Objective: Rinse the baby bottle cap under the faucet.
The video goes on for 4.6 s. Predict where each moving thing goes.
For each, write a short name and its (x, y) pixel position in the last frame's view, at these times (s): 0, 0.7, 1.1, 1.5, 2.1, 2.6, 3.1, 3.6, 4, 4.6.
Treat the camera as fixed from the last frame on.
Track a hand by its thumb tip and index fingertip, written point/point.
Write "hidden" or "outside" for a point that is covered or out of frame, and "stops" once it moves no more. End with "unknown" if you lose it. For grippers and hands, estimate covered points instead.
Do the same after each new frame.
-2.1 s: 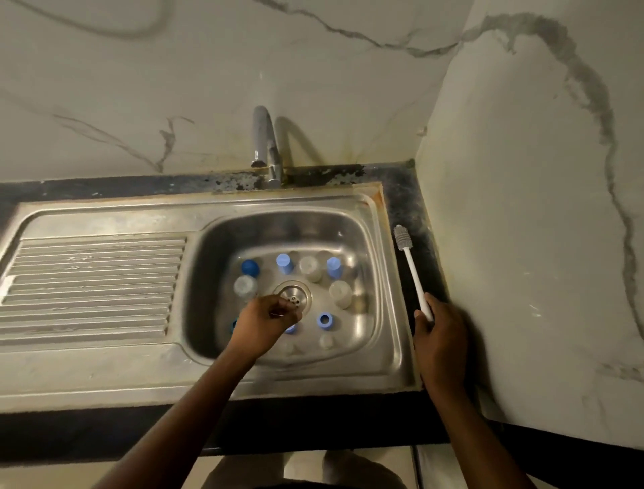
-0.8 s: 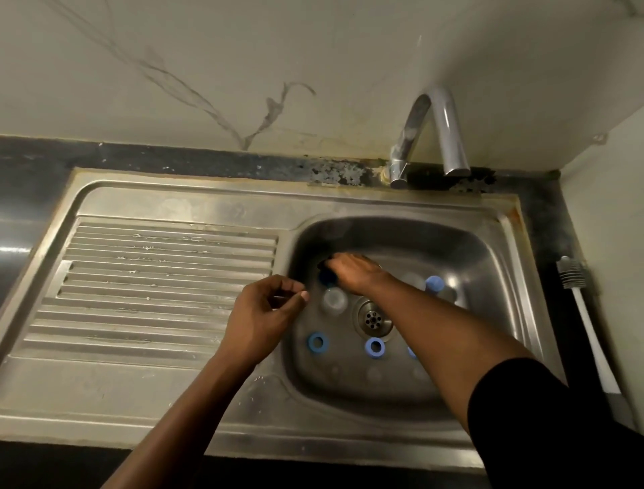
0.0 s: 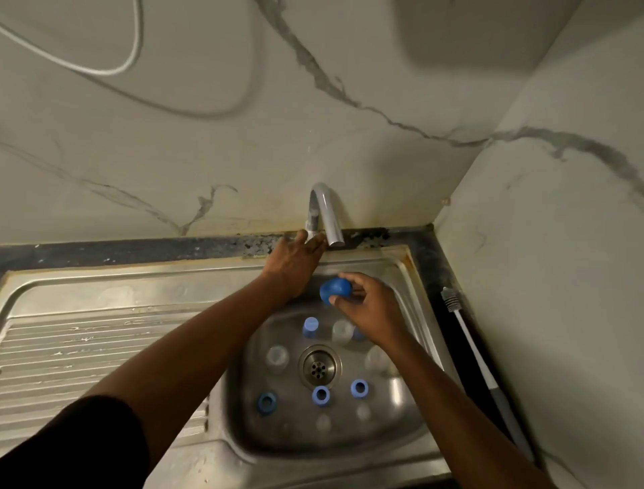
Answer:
blue baby bottle cap: (335, 290) (325, 259) (329, 257) (333, 256) (317, 257) (326, 257) (333, 263) (332, 252) (327, 259) (331, 266)
left hand: (307, 268)/(326, 236) (303, 257)/(316, 250) (317, 251)/(324, 246) (316, 246)/(331, 251) (301, 249)/(315, 255) (328, 273)/(324, 246) (322, 274)/(332, 262) (325, 284)/(339, 256) (306, 296)/(321, 255) (302, 291)/(312, 264)
right hand: (330, 299)/(340, 275) (321, 260)/(330, 245) (334, 241)/(331, 255) (329, 253)/(332, 241) (324, 251)/(322, 241) (328, 248)/(324, 244) (329, 280)/(330, 249) (330, 265)/(332, 236) (320, 275)/(328, 248) (321, 282)/(329, 254)

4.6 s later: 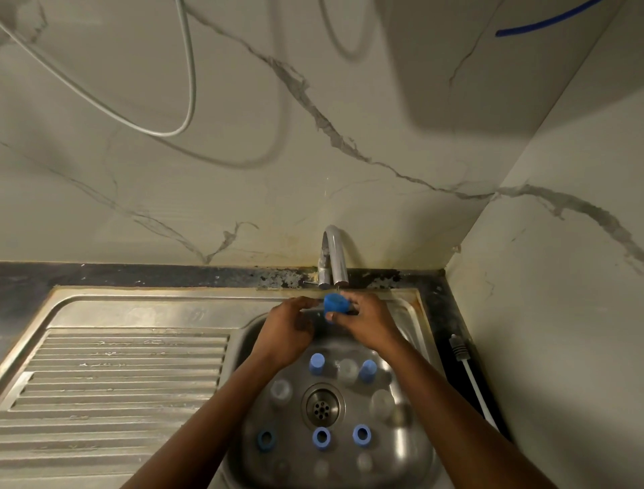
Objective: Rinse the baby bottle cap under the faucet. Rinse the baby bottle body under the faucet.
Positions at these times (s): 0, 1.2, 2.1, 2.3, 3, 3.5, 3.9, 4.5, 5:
blue baby bottle cap: (337, 303) (333, 295) (254, 331) (210, 340) (198, 342) stops
clear baby bottle body: (281, 392) (281, 392) (281, 392) (281, 392) (279, 389) (307, 333) (328, 300) (326, 300) (347, 300)
left hand: (308, 326)/(319, 300) (318, 317)/(324, 298) (262, 341)/(254, 315) (221, 345)/(207, 322) (209, 351)/(190, 324) (272, 351)/(264, 321) (332, 308)/(326, 288) (307, 293)/(318, 292) (338, 295)/(335, 292)
right hand: (327, 318)/(337, 291) (321, 308)/(341, 285) (292, 348)/(290, 355) (276, 387)/(288, 369) (278, 402)/(281, 371) (314, 333)/(325, 309) (338, 288)/(344, 284) (329, 286)/(334, 284) (358, 282)/(345, 293)

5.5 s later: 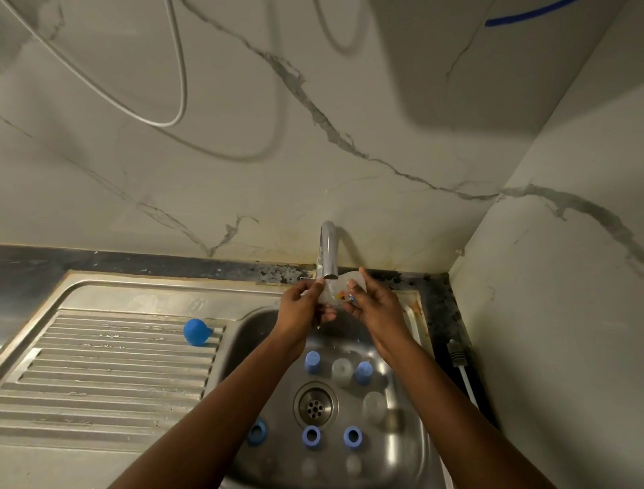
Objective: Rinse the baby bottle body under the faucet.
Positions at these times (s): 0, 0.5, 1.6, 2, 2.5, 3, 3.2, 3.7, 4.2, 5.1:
clear baby bottle body: (342, 289) (313, 295) (333, 300) (338, 296) (334, 297) (337, 297) (333, 298) (335, 298) (325, 303) (311, 298)
left hand: (320, 283)/(326, 286) (298, 303)/(295, 296) (333, 299)/(325, 282) (319, 314)/(333, 290) (328, 305)/(333, 284) (303, 321)/(327, 279) (321, 323)/(331, 288) (315, 323)/(325, 290) (313, 322)/(313, 280) (293, 290)/(308, 291)
right hand: (350, 282)/(358, 267) (329, 278)/(324, 281) (322, 313)/(331, 283) (327, 308)/(332, 279) (326, 301)/(332, 280) (323, 308)/(334, 279) (320, 307)/(329, 279) (321, 308)/(331, 279) (314, 297)/(327, 281) (319, 290)/(327, 285)

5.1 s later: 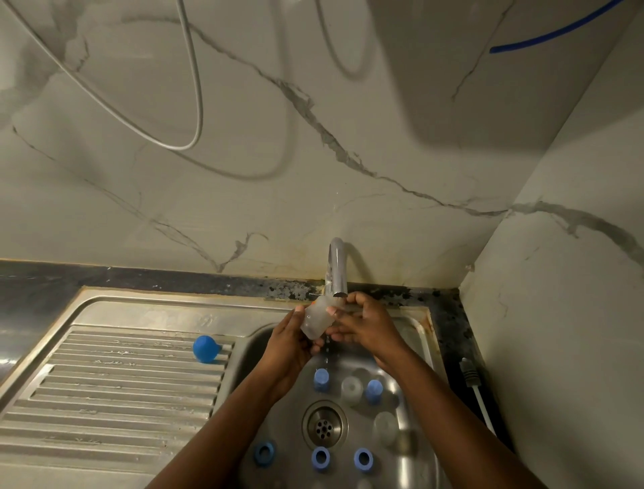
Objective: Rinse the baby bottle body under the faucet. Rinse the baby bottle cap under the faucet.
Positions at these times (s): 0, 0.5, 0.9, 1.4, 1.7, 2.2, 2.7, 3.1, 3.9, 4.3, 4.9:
clear baby bottle body: (321, 316) (323, 323) (335, 316) (331, 330) (322, 350) (278, 368) (217, 375) (187, 372) stops
blue screw ring cap: (265, 453) (265, 453) (265, 453) (265, 453) (265, 453) (265, 453) (265, 453) (261, 450) (264, 403) (320, 338) (336, 311)
left hand: (302, 308)/(318, 308) (302, 323)/(314, 327) (315, 325)/(316, 323) (302, 335)/(307, 330) (284, 350)/(292, 335) (288, 395)/(272, 350) (232, 389)/(213, 364) (202, 380)/(182, 363) (213, 374)/(182, 344) (287, 350)/(285, 334) (329, 308)/(337, 317)
right hand: (329, 308)/(337, 302) (315, 330)/(331, 305) (332, 313)/(348, 296) (327, 331)/(341, 308) (318, 346)/(333, 320) (288, 357)/(278, 375) (267, 396)/(268, 400) (260, 453)/(264, 425) (262, 408)/(266, 396) (323, 338)/(321, 324) (337, 296)/(334, 304)

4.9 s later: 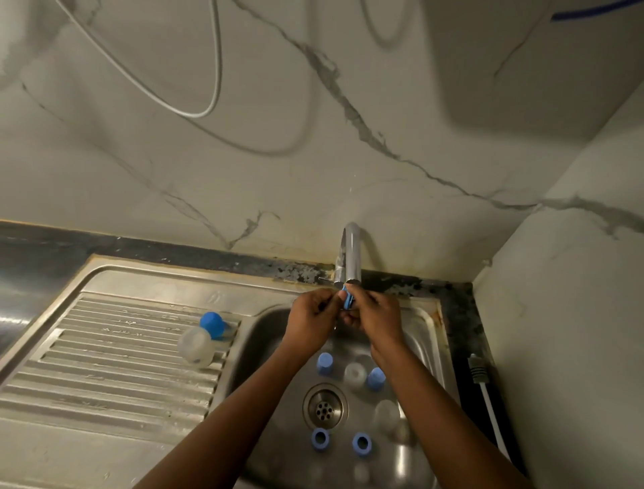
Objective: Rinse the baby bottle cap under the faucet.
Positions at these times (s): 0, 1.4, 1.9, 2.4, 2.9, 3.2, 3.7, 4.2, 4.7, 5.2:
left hand: (340, 294)/(348, 304) (342, 296)/(346, 297) (351, 313)/(355, 296) (355, 316)/(360, 291) (301, 324)/(335, 283) (326, 336)/(354, 298) (347, 300)/(357, 299) (339, 293)/(352, 299) (327, 296)/(341, 299) (346, 318)/(341, 297)
right hand: (349, 283)/(345, 291) (354, 285)/(346, 283) (358, 288)/(351, 282) (351, 290)/(346, 285) (358, 288)/(350, 295) (353, 289)/(344, 288) (348, 281)/(354, 291) (342, 294)/(352, 285) (347, 297)/(344, 287) (352, 294)/(347, 293)

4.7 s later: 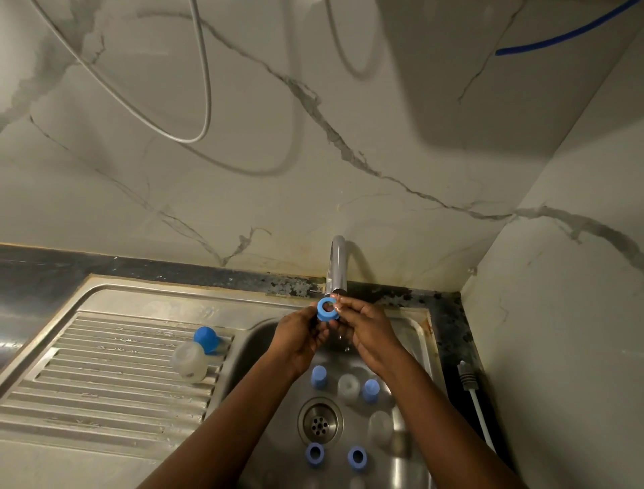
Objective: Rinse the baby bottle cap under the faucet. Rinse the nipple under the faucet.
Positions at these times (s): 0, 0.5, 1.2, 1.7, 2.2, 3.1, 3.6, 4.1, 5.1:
blue screw ring cap: (328, 309) (329, 316) (217, 403) (170, 409) stops
clear bottle nipple: (270, 481) (270, 481) (270, 481) (262, 481) (274, 424) (334, 304) stops
left hand: (316, 306)/(329, 309) (334, 327)/(329, 307) (230, 414)/(221, 389) (184, 409)/(166, 390) (194, 410)/(164, 386) (330, 304)/(337, 307) (322, 304)/(332, 312) (332, 302)/(335, 312) (339, 311)/(337, 315)
right hand: (335, 307)/(332, 297) (340, 303)/(335, 303) (278, 412)/(276, 407) (269, 480)/(257, 477) (283, 419)/(278, 410) (339, 296)/(341, 310) (333, 299)/(332, 307) (345, 307)/(335, 306) (341, 303)/(334, 307)

